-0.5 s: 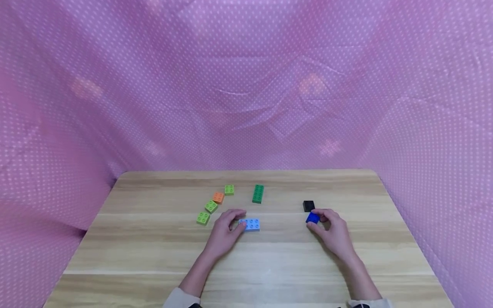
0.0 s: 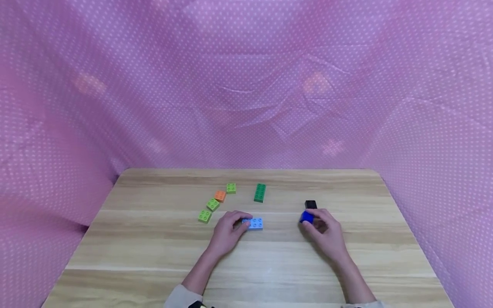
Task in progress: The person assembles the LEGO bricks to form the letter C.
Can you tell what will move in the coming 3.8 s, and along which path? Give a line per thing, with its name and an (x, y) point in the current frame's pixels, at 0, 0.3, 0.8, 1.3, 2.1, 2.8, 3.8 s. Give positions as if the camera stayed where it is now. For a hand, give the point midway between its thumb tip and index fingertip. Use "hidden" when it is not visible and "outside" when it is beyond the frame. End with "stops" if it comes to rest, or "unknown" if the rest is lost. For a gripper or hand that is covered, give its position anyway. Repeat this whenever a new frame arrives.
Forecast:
light blue long LEGO brick: (253, 223) (262, 223) stops
dark blue square LEGO brick: (307, 217) (282, 219) (275, 221) stops
lime green square LEGO brick: (205, 216) (205, 216) (205, 216) (205, 216) (205, 216) (205, 216) (240, 221)
left hand: (248, 219) (256, 219) (258, 219) (258, 218) (251, 211) (202, 211) (237, 221)
right hand: (300, 217) (276, 219) (268, 219) stops

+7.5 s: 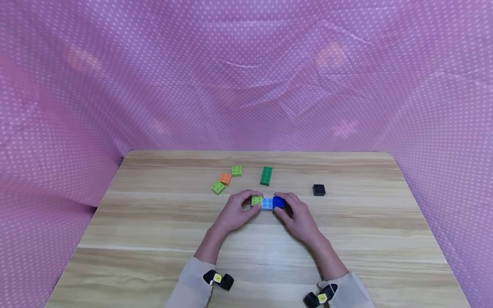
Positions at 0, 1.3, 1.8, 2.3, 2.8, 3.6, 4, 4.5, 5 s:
lime green square LEGO brick: (219, 187) (218, 187) (227, 189) (250, 197) (256, 199) stops
left hand: (259, 200) (216, 188) (224, 190) (247, 198) (255, 199) stops

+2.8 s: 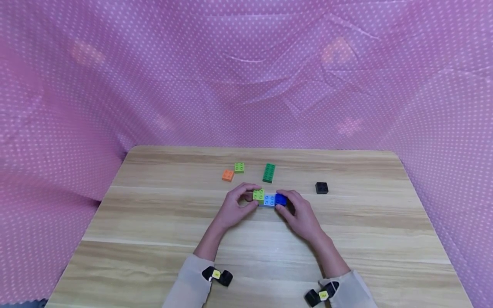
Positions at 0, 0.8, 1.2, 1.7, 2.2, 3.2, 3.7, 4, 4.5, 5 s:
orange square LEGO brick: (228, 175) (228, 175) (228, 175) (228, 175) (228, 175) (222, 174) (224, 174) (226, 174) (250, 186) (258, 192)
left hand: (256, 195) (257, 192) (257, 193) (258, 195) (259, 195) (224, 171) (224, 174) (227, 175) (249, 187) (257, 192)

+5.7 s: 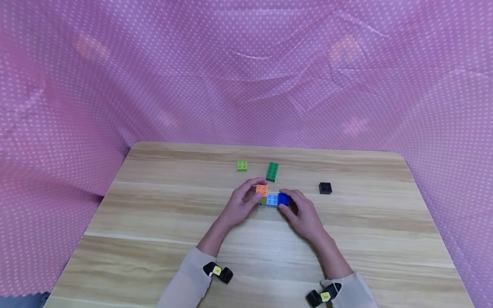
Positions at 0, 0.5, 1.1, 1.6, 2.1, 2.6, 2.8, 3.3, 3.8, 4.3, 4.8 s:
lime green square LEGO brick: (242, 166) (242, 166) (242, 166) (242, 166) (242, 166) (242, 166) (242, 166) (243, 166) (254, 179) (262, 188) (263, 188)
left hand: (260, 187) (261, 189) (262, 190) (262, 189) (236, 163) (232, 160) (236, 163) (240, 167) (250, 179) (259, 187) (261, 186)

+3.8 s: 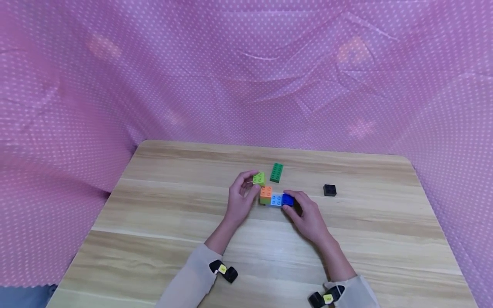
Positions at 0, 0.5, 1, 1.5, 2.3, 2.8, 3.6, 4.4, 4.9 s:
orange square LEGO brick: (266, 192) (268, 196) hidden hidden hidden hidden (272, 203) (273, 203) (269, 197)
lime green square LEGO brick: (259, 179) (266, 188) (267, 187) (266, 188) (266, 188) (267, 190) (272, 195) (274, 195) (270, 189)
left hand: (255, 178) (263, 187) (265, 185) (265, 186) (266, 187) (267, 189) (257, 171) (268, 170) (261, 168)

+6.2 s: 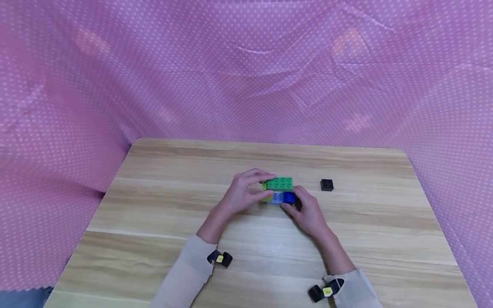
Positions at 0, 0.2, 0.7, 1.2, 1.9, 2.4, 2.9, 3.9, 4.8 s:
black square LEGO brick: (327, 185) (327, 185) (327, 185) (327, 185) (327, 185) (325, 185) (306, 189) (294, 190) (295, 188)
right hand: (279, 196) (279, 196) (279, 196) (279, 197) (328, 178) (319, 184) (300, 190) (285, 187) (286, 185)

